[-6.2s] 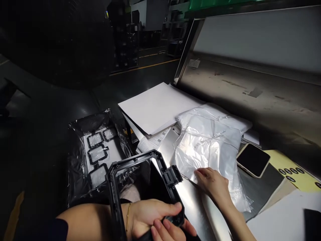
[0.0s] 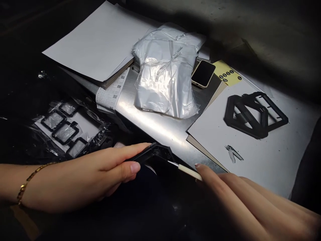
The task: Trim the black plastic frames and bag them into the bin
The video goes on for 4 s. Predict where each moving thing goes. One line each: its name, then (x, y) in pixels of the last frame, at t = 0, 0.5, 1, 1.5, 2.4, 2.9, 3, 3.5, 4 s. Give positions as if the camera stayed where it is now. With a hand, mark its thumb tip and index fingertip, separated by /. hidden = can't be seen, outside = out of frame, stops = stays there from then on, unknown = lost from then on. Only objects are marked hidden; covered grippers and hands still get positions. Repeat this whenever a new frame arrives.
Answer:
black plastic frame: (155, 177) (160, 179) (160, 184) (162, 183) (161, 180) stops
cream-handled trimming knife: hidden hidden (220, 143) (209, 150) (215, 150) stops
left hand: (145, 163)/(149, 142) (155, 161)/(174, 143) (145, 161)/(151, 144) (141, 161)/(148, 143) (136, 165)/(151, 148) (136, 165)/(149, 146) (137, 165)/(147, 146) (144, 162)/(148, 143) (139, 162)/(146, 146)

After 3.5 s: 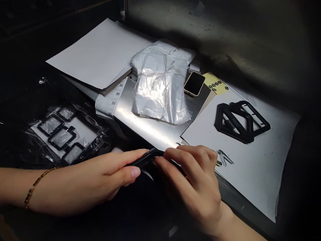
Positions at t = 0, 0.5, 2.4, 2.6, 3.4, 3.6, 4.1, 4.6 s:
black plastic frame: (153, 182) (153, 182) (99, 164) (91, 187) (66, 191) (52, 192) (61, 187) (38, 187)
black plastic frame: (249, 118) (249, 118) hidden hidden hidden hidden (62, 119) hidden
clear plastic bag: hidden hidden (124, 144) (113, 160) (78, 153) (68, 156) (70, 152) (46, 176)
left hand: (137, 166)/(142, 148) (133, 166)/(140, 151) (84, 148)/(89, 154) (74, 164)/(74, 171) (60, 160)/(66, 163) (47, 161)/(56, 162) (52, 161)/(60, 169) (21, 175)/(20, 197)
right hand: (165, 164)/(159, 161) (196, 172)/(189, 176) unknown

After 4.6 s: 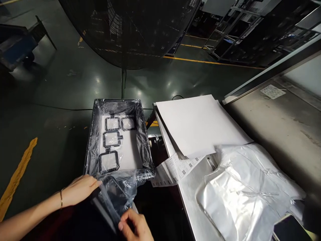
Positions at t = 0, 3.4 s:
right hand: (119, 222)/(120, 225) outside

